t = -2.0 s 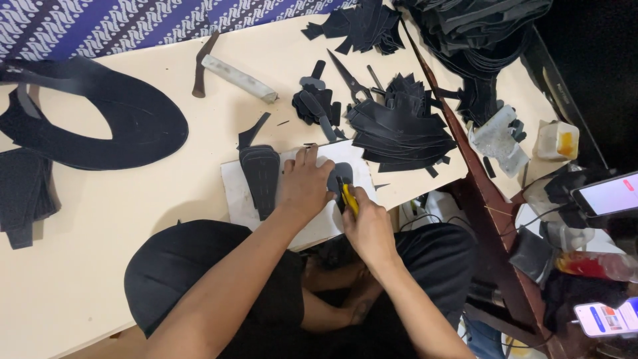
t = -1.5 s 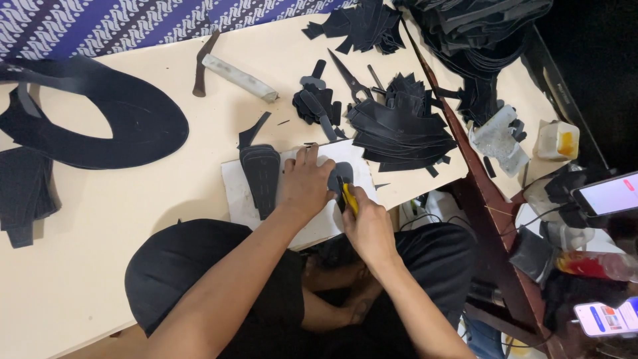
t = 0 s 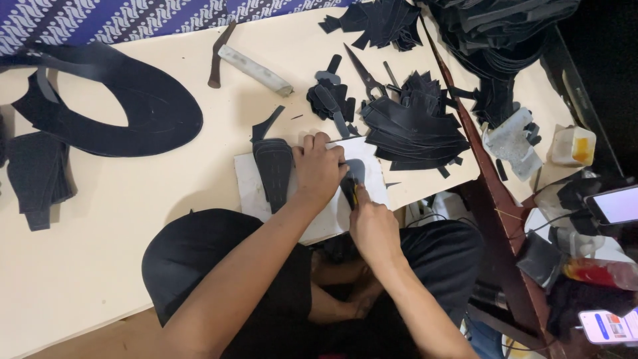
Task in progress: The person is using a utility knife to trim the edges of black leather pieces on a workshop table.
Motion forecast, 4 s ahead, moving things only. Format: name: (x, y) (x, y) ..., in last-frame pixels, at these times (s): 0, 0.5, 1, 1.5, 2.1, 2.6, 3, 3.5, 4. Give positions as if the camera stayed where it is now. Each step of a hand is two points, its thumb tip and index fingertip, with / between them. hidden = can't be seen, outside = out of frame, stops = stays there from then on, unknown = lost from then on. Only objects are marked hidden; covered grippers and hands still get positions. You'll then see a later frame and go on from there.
yellow utility knife: (356, 197) (356, 198) (357, 199) (394, 190) (401, 186) (389, 186) (370, 199) (359, 195) (356, 194)
tapered black leather piece: (352, 179) (352, 179) (352, 179) (363, 185) (375, 175) (346, 179) stops
left hand: (344, 167)/(338, 162) (343, 167)/(337, 163) (345, 168)/(339, 162) (355, 182)/(352, 161) (370, 174)/(367, 173) (339, 172)/(336, 165) (325, 172)/(335, 147) (334, 183)/(338, 161) (334, 184)/(338, 160)
right hand: (359, 211)/(360, 190) (359, 214)/(362, 192) (359, 214)/(361, 193) (376, 183)/(387, 172) (380, 173)/(389, 177) (392, 172)/(391, 160) (365, 209)/(370, 180) (356, 204)/(357, 180) (354, 204)/(356, 179)

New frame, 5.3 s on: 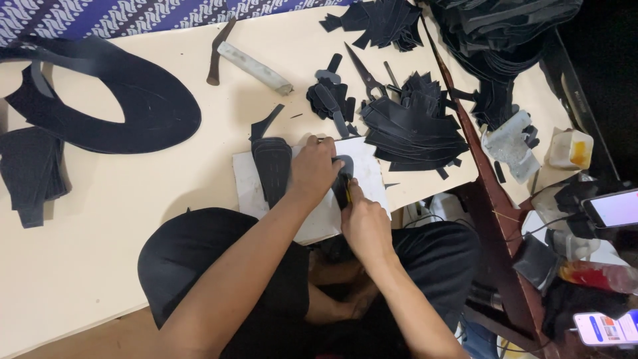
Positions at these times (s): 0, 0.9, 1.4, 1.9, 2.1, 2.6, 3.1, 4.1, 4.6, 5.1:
yellow utility knife: (350, 196) (354, 199) (391, 192) (385, 193) (386, 192) (375, 199) (365, 208) (357, 206) (351, 203) (352, 208)
tapered black leather piece: (341, 178) (343, 177) (363, 186) (367, 186) (364, 184) (342, 175) (345, 179) stops
left hand: (341, 162)/(331, 157) (337, 173)/(329, 160) (366, 180)/(361, 171) (375, 180)/(375, 179) (365, 178)/(365, 174) (335, 172)/(335, 157) (342, 200)/(341, 166) (341, 194)/(341, 167) (343, 173)/(336, 165) (343, 174)/(337, 166)
right hand: (351, 210)/(353, 184) (352, 213)/(356, 187) (370, 178)/(375, 185) (375, 177)/(371, 176) (373, 174)/(372, 177) (370, 215)/(370, 183) (361, 218)/(362, 196) (355, 214)/(355, 193) (354, 217)/(354, 194) (353, 222)/(355, 199)

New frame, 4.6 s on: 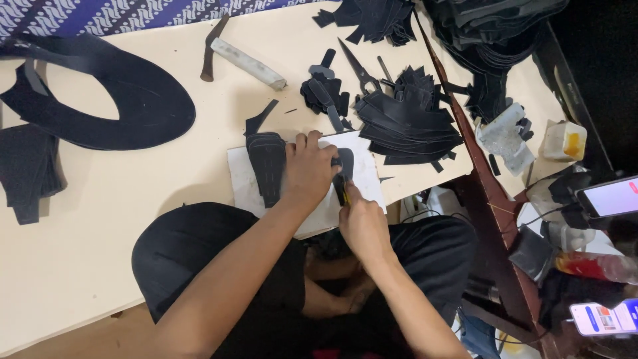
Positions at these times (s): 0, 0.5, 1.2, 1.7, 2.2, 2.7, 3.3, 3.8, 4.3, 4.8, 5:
yellow utility knife: (347, 196) (348, 201) (360, 206) (356, 200) (355, 199) (353, 194) (352, 200) (353, 204) (374, 204) (354, 195) (354, 194)
tapered black leather piece: (342, 172) (343, 173) (342, 172) (342, 173) (341, 173) (342, 172) (343, 173) (343, 173) (341, 153) stops
left hand: (339, 167)/(331, 159) (339, 168)/(332, 160) (338, 182)/(334, 159) (340, 187)/(335, 161) (339, 187)/(335, 160) (342, 167)/(331, 159) (343, 168)/(329, 150) (343, 168)/(329, 143) (346, 152)/(338, 128) (338, 164)/(338, 158) (337, 168)/(338, 158)
right hand: (349, 209)/(349, 187) (349, 214)/(350, 192) (355, 213)/(359, 191) (354, 207)/(356, 186) (353, 206)/(356, 185) (354, 203)/(355, 182) (354, 209)/(356, 187) (355, 215)/(357, 192) (370, 209)/(374, 184) (353, 202)/(352, 182) (352, 202)/(352, 181)

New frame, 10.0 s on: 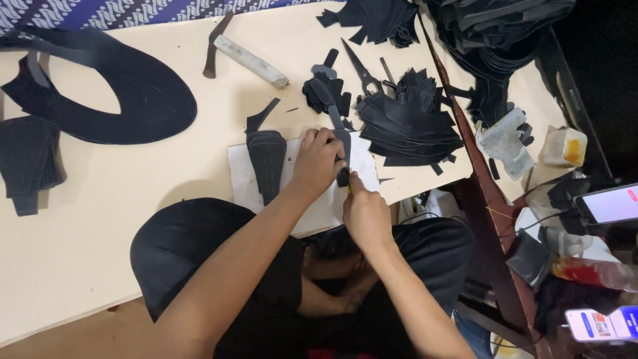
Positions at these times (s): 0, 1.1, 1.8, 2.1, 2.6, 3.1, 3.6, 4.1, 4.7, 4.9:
yellow utility knife: (351, 189) (353, 197) (391, 197) (397, 189) (392, 202) (388, 196) (390, 186) (363, 184) (376, 204) (368, 211)
tapered black leather piece: (342, 156) (341, 155) (370, 155) (383, 143) (374, 161) (377, 176) (368, 173) (339, 151) (285, 36) (284, 45)
left hand: (343, 162)/(339, 157) (343, 161)/(328, 130) (373, 166)/(359, 147) (371, 173)/(367, 168) (364, 162)/(358, 163) (374, 169)/(376, 172) (363, 174)/(360, 167) (341, 159)/(332, 148) (288, 52)/(258, 42) (281, 129)/(272, 114)
right hand: (353, 199)/(353, 178) (356, 208)/(358, 184) (371, 180)/(379, 173) (379, 172)/(386, 165) (374, 184)/(377, 180) (382, 172)/(381, 174) (373, 161)/(378, 170) (345, 164)/(349, 159) (359, 182)/(358, 180) (361, 199)/(361, 182)

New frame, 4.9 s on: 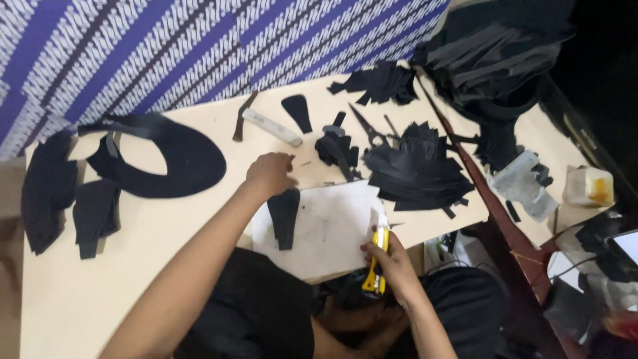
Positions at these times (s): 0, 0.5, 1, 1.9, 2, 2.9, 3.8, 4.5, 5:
yellow utility knife: (378, 256) (390, 272) (387, 254) (374, 243) (373, 240) (358, 233) (355, 230) (354, 234) (359, 237)
tapered black leather piece: (284, 215) (284, 216) (352, 230) (351, 227) (351, 227) (345, 217) stops
left hand: (295, 183)/(289, 170) (275, 191)/(276, 186) (343, 213)/(343, 204) (343, 223)/(349, 206) (342, 222)/(348, 204) (340, 218)/(341, 197) (344, 207)/(336, 198) (344, 205)/(338, 198) (345, 208)/(342, 197)
right hand: (370, 244)/(370, 228) (390, 255)/(388, 247) (383, 250)/(392, 229) (367, 246)/(373, 224) (369, 239)/(374, 218) (359, 244)/(359, 225) (359, 241)/(358, 221) (357, 247)/(359, 227) (358, 247)/(362, 227)

